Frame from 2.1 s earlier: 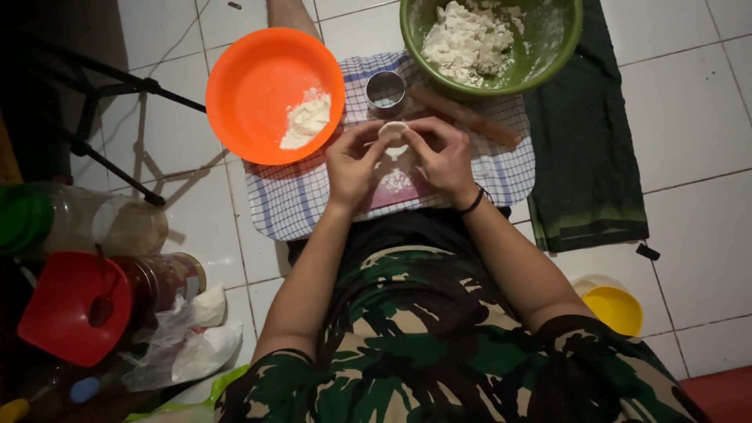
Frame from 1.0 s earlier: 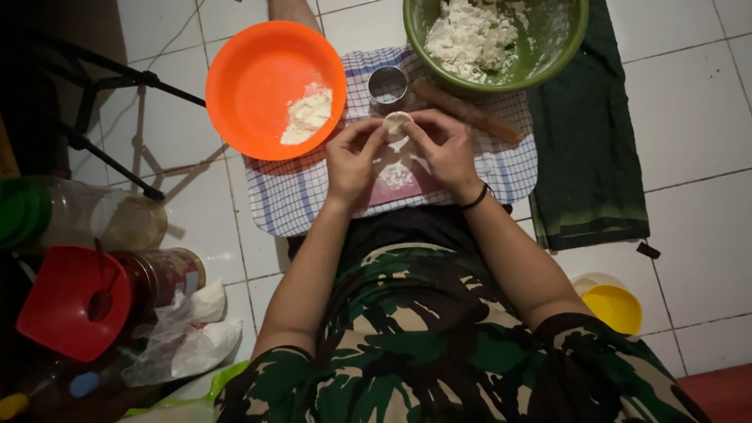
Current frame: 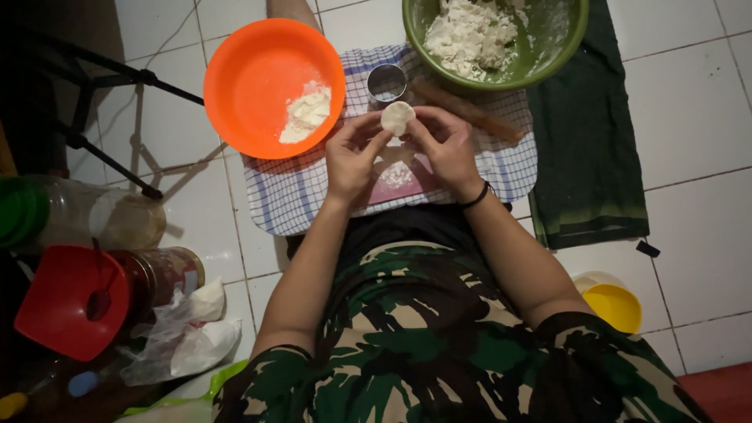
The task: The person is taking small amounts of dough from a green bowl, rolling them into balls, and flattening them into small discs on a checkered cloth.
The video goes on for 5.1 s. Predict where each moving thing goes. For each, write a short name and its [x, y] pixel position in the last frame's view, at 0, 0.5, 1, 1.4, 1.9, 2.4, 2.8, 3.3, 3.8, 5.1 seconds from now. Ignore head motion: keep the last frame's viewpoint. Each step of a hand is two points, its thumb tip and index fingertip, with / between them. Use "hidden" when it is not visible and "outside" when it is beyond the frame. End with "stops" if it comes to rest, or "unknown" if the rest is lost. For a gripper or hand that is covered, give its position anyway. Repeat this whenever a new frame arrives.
small white dough disc: [397, 118] [395, 127] [392, 129] [388, 126] [389, 134] [389, 122] [390, 127] [391, 130] [393, 127] [385, 130]
left hand: [390, 129]/[376, 108] [389, 128]/[382, 115] [393, 133]/[380, 113] [393, 131]/[379, 109] [394, 132]/[386, 123] [379, 117]/[377, 112] [393, 128]/[387, 124] [385, 123]/[383, 113] [393, 129]/[384, 113] [390, 131]/[378, 118]
right hand: [407, 121]/[407, 113] [399, 129]/[402, 121] [400, 126]/[399, 121] [399, 133]/[400, 124] [396, 144]/[397, 144] [394, 128]/[394, 123] [392, 134]/[394, 133] [392, 131]/[395, 112] [393, 133]/[399, 127] [396, 132]/[394, 122]

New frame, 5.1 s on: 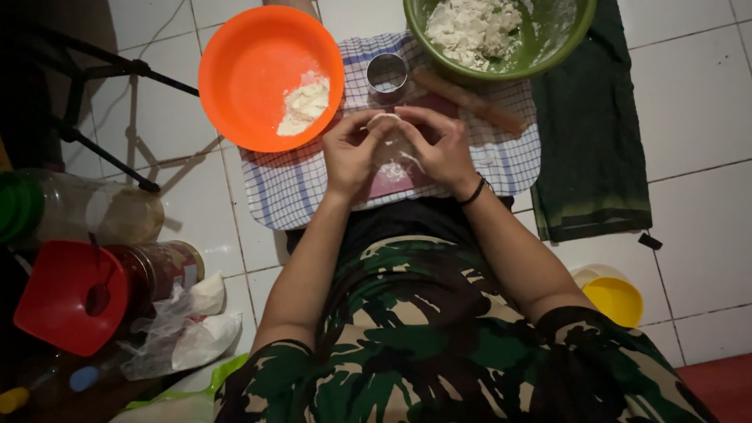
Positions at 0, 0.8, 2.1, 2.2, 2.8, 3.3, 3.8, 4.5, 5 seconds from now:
small white dough disc: [384, 121] [387, 122] [401, 142] [401, 142] [401, 142] [401, 142] [401, 142] [392, 134] [391, 137]
small pinch of crumbly dough: hidden hidden hidden hidden hidden [521, 3] outside hidden hidden
left hand: [389, 122]/[377, 108] [394, 126]/[381, 108] [486, 40]/[482, 10] [482, 43]/[482, 6] [488, 32]/[489, 14] [496, 49]/[499, 27] outside [396, 156]/[382, 128] [398, 150]/[388, 134]
right hand: [396, 123]/[394, 112] [396, 125]/[398, 104] [515, 41]/[517, 20] [516, 41]/[517, 23] [508, 42]/[517, 23] [529, 6]/[528, 3] [503, 4]/outside [395, 142]/[397, 120] [391, 143]/[395, 130]

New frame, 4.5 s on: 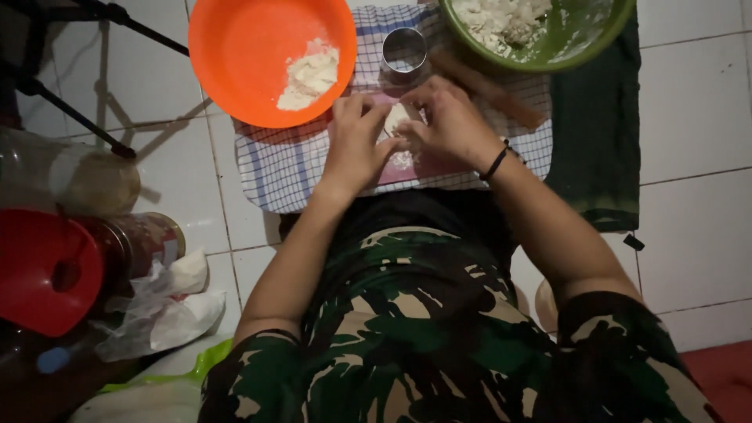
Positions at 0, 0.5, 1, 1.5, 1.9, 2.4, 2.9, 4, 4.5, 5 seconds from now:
small white dough disc: [398, 120] [397, 122] [401, 123] [403, 120] [404, 121] [400, 124] [404, 135] [404, 125] [403, 136] [400, 129]
left hand: [403, 143]/[392, 112] [406, 137]/[397, 120] [402, 140]/[396, 118] [405, 130]/[397, 123] [405, 135]/[397, 126] [409, 144]/[408, 119] [396, 138]/[401, 118] [400, 143]/[398, 123] [402, 148]/[393, 110] [401, 140]/[402, 117]
right hand: [403, 129]/[407, 105] [399, 129]/[405, 115] [429, 128]/[411, 114] [418, 131]/[414, 131] [423, 144]/[417, 135] [421, 139]/[412, 127] [410, 143]/[405, 137] [412, 145]/[409, 137] [408, 150]/[405, 127] [417, 140]/[407, 128]

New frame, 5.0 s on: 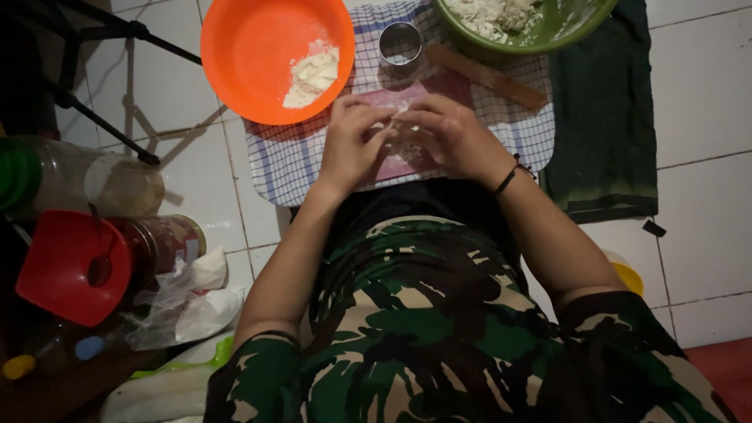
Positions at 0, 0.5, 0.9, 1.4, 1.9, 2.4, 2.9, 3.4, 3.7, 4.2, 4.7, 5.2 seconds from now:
small white dough disc: [396, 125] [394, 119] [394, 121] [405, 108] [397, 107] [397, 97] [405, 114] [403, 99] [402, 108] [407, 106] [411, 103] [413, 94]
left hand: [396, 135]/[395, 112] [399, 132]/[395, 133] [391, 126]/[388, 115] [399, 124]/[399, 102] [407, 115]/[394, 96] [400, 94]/[389, 77] [405, 108]/[413, 96] [410, 109]/[409, 75] [404, 107]/[410, 97] [409, 117]/[406, 93] [417, 122]/[410, 94] [411, 121]/[408, 77]
right hand: [409, 134]/[398, 123] [400, 143]/[402, 136] [421, 130]/[407, 125] [417, 100]/[412, 77] [396, 117]/[404, 93] [403, 114]/[401, 88] [401, 117]/[406, 108] [410, 103]/[403, 91] [405, 114]/[404, 105] [412, 111]/[417, 85] [412, 107]/[413, 99] [421, 89]/[422, 72]

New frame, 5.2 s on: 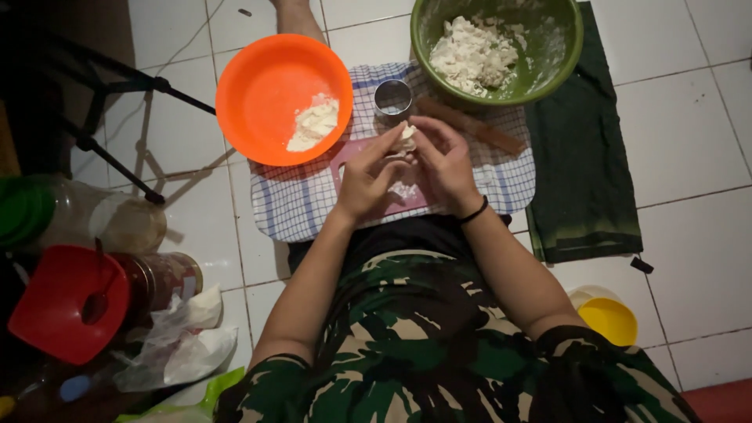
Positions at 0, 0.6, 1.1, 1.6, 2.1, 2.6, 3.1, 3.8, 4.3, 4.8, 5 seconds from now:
small white dough disc: [405, 139] [395, 151] [390, 149] [394, 144] [395, 147] [388, 141] [388, 142] [401, 150] [392, 143] [398, 146] [400, 151]
left hand: [404, 162]/[401, 124] [399, 159]/[395, 151] [381, 142]/[378, 131] [390, 153]/[385, 127] [400, 161]/[391, 129] [391, 152]/[382, 127] [394, 149]/[387, 135] [408, 161]/[400, 143] [384, 148]/[381, 127] [404, 161]/[397, 131] [408, 158]/[399, 140]
right hand: [412, 134]/[413, 119] [398, 157]/[396, 148] [395, 157]/[390, 134] [406, 147]/[394, 132] [399, 152]/[398, 135] [391, 158]/[395, 131] [390, 150]/[394, 142] [396, 156]/[398, 147] [394, 159]/[394, 130] [401, 150]/[401, 134] [401, 153]/[403, 147]

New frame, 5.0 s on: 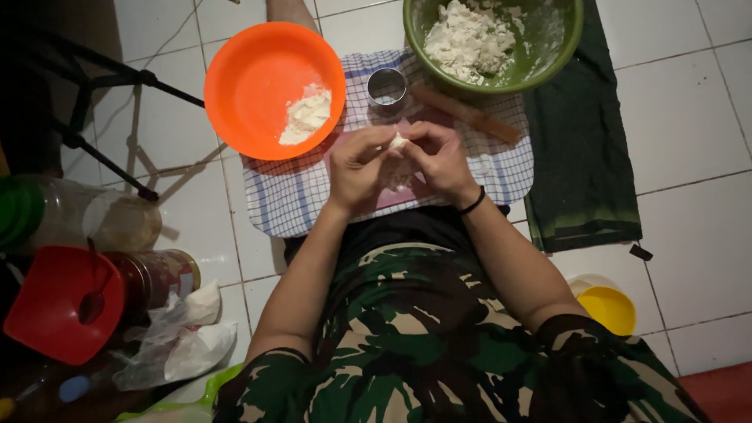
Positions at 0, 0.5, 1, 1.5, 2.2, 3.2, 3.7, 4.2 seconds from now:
small white dough disc: [397, 143] [397, 132] [398, 134] [392, 144] [396, 125] [395, 129] [392, 134] [394, 140]
left hand: [405, 150]/[396, 132] [391, 135]/[398, 115] [395, 134]/[398, 121] [402, 143]/[400, 137] [387, 133]/[386, 130] [403, 139]/[397, 122] [383, 131]/[380, 118] [396, 138]/[390, 129]
right hand: [399, 146]/[401, 140] [400, 134]/[399, 121] [391, 144]/[394, 131] [394, 148]/[390, 136] [399, 131]/[402, 110] [397, 137]/[399, 121] [382, 152]/[388, 111] [393, 140]/[390, 126]

